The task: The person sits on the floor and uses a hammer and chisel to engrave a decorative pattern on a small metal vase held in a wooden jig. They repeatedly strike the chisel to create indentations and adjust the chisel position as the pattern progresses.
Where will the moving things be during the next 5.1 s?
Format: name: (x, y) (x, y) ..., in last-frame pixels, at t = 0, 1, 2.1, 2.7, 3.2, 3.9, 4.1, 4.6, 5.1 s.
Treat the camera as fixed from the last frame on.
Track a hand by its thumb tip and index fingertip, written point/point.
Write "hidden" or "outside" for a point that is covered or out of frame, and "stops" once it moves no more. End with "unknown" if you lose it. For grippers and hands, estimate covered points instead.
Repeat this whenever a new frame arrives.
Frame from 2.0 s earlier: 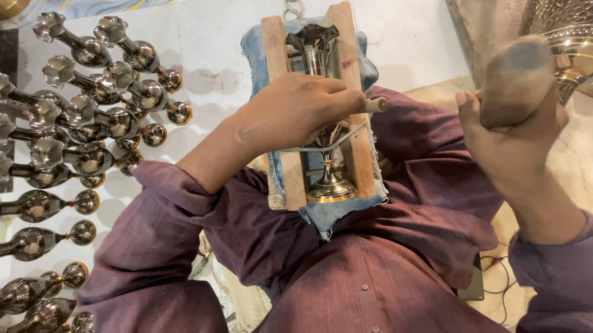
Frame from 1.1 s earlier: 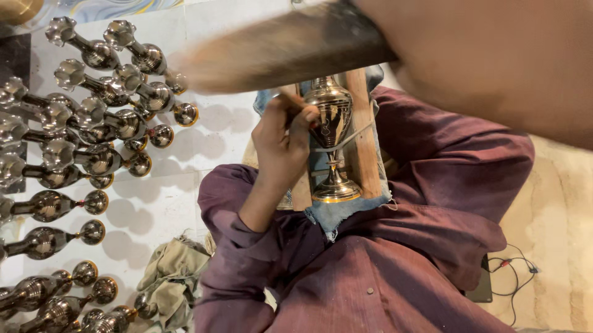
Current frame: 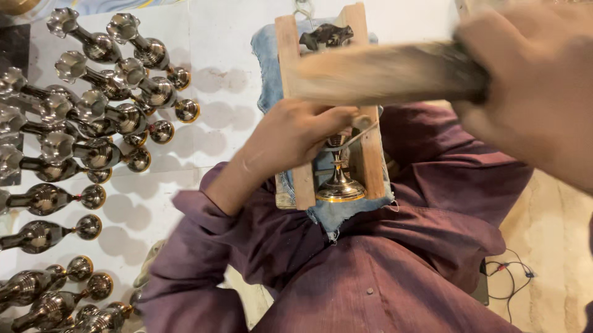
wooden mallet stick: (398, 72) (358, 74) (302, 100) (273, 130) (304, 137) (295, 153) (305, 154) (302, 154) (372, 104)
slim engraving chisel: (352, 120) (307, 117) hidden (296, 148) (300, 153) (309, 147) (311, 149) (315, 152) (328, 138)
left hand: (337, 128)/(348, 112) (322, 125)/(314, 121) (311, 152)/(300, 145) (314, 145)/(303, 140) (320, 147)/(305, 149) (324, 146)/(309, 145) (324, 146)/(310, 143) (324, 148)/(313, 147) (340, 144)/(331, 141)
right hand: (458, 84)/(473, 47) (417, 80)/(416, 51) (271, 123)/(249, 102) (340, 114)/(330, 90) (362, 117)/(354, 96) (352, 131)/(351, 108) (346, 130)/(358, 113) (365, 130)/(356, 106) (418, 103)/(420, 93)

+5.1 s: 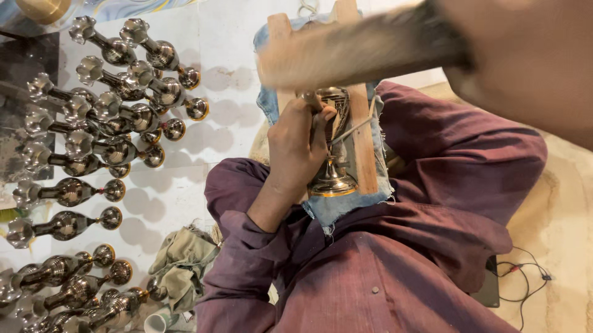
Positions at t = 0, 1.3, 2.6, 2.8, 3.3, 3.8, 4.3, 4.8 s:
wooden mallet stick: (371, 48) (467, 127) (299, 88) (268, 103) (255, 136) (441, 171) (429, 171) (509, 113)
slim engraving chisel: (313, 102) (383, 118) (299, 121) (297, 125) (238, 160) (198, 183) (319, 125) (355, 122)
left hand: (329, 110)/(317, 106) (358, 129)/(366, 119) (318, 123)/(309, 120) (319, 127)/(309, 124) (303, 131)/(293, 120) (214, 180)/(201, 183) (327, 133)/(322, 121) (344, 132)/(349, 113)
right hand: (437, 42)/(441, 23) (451, 133)/(480, 121) (368, 59)/(365, 24) (336, 68)/(334, 25) (382, 92)/(336, 42) (419, 181)/(426, 165) (423, 208)/(434, 157) (473, 155)/(496, 109)

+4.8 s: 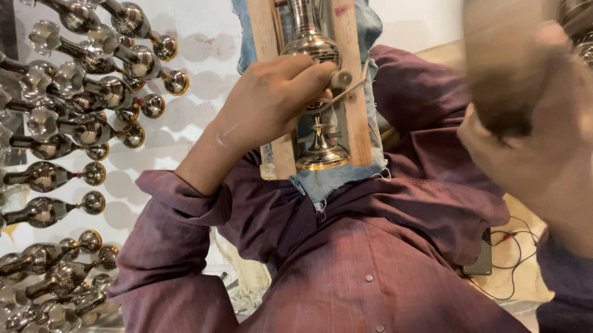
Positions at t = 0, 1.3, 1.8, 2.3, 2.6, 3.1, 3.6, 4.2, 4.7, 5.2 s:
wooden mallet stick: (505, 65) (441, 67) (367, 61) (266, 53) (366, 54) (452, 77) (434, 95) (442, 78) (397, 47) (359, 39)
slim engraving chisel: (337, 81) (274, 90) (271, 95) (283, 94) (304, 89) (345, 81) (373, 65) (368, 71) (304, 74) (282, 94)
left hand: (326, 94)/(331, 71) (303, 94)/(300, 86) (294, 93)/(273, 90) (295, 92)/(289, 85) (309, 96)/(310, 86) (331, 94)/(333, 80) (346, 92)/(350, 68) (340, 87)/(350, 70) (317, 87)/(307, 78) (307, 93)/(294, 93)
right hand: (464, 115)/(491, 59) (483, 84)/(480, 32) unknown

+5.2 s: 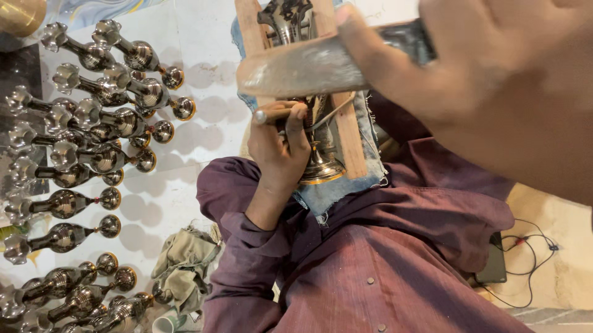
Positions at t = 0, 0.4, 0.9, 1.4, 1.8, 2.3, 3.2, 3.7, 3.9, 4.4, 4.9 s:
wooden mallet stick: (334, 63) (298, 97) (409, 63) (417, 93) (436, 106) (436, 133) (433, 96) (418, 51) (384, 56) (313, 77) (273, 86)
slim engraving chisel: (276, 114) (293, 103) (317, 87) (338, 96) (353, 103) (344, 69) (369, 82) (318, 75) (301, 89) hidden hidden
left hand: (299, 111)/(287, 111) (294, 124)/(291, 114) (324, 104)/(310, 94) (331, 112)/(326, 96) (333, 113)/(341, 98) (340, 93)/(333, 74) (346, 104)/(354, 83) (324, 96)/(318, 75) (314, 96)/(299, 91) (300, 112)/(288, 103) (299, 117)/(283, 107)
right hand: (409, 71)/(359, 21) (397, 91)/(351, 44) (470, 74)/(435, 32) (457, 109)/(471, 64) (443, 133)/(476, 92) (426, 162)/(442, 133) (438, 125)/(473, 71) (466, 91)/(466, 36) (452, 80)/(419, 22) (411, 80)/(360, 36) (404, 67)/(349, 16)

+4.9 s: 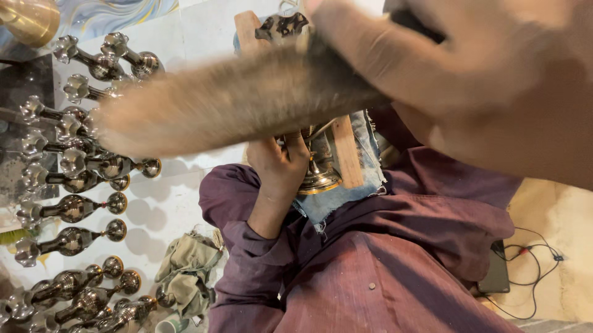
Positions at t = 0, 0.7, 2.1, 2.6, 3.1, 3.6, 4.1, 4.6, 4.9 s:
wooden mallet stick: (259, 100) (376, 51) (493, 48) (460, 27) (367, 23) (255, 114) (239, 117) (266, 101) (314, 64)
slim engraving chisel: hidden (298, 109) (366, 80) (338, 67) (292, 85) hidden hidden hidden (283, 105)
left hand: (295, 125)/(279, 115) (307, 114)/(302, 104) (324, 98)/(356, 76) (319, 90)/(325, 71) (307, 99)/(291, 79) (293, 123)/(288, 114) (293, 128)/(289, 123) (294, 123)/(288, 118) (298, 100)/(285, 94)
right hand: (388, 81)/(331, 33) (456, 63)/(440, 20) (445, 91)/(480, 59) (442, 64)/(466, 15) (421, 34)/outside (342, 64)/(303, 18) (337, 71)/(305, 30) (359, 64)/(326, 17) (410, 52)/(387, 14)

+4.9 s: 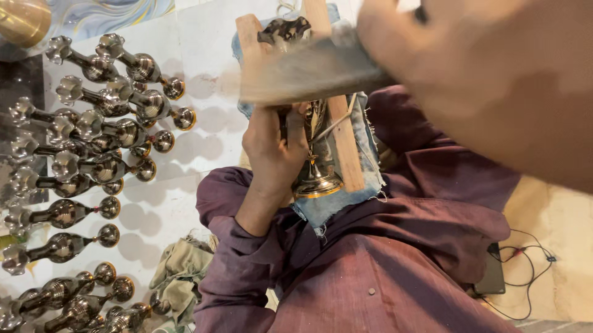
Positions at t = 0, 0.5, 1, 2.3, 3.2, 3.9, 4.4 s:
wooden mallet stick: (320, 69) (361, 36) (401, 138) (346, 190) (406, 125) (448, 80) (399, 18)
slim engraving chisel: (285, 109) (297, 78) (203, 50) (253, 22) (374, 73) (362, 68) (308, 67)
engraved dark metal vase: (310, 116) (310, 116) (310, 116) (301, 108) (311, 115) stops
left hand: (300, 105)/(287, 98) (314, 93)/(298, 90) (223, 49)/(216, 46) (270, 34)/(260, 23) (338, 96)/(348, 82) (335, 92)/(341, 73) (319, 89)/(307, 79)
right hand: (415, 59)/(393, 22) (464, 55)/(447, 21) (383, 169)/(402, 129) (347, 220)/(355, 167) (410, 171)/(417, 125) (436, 110)/(474, 51) (450, 76)/(436, 4)

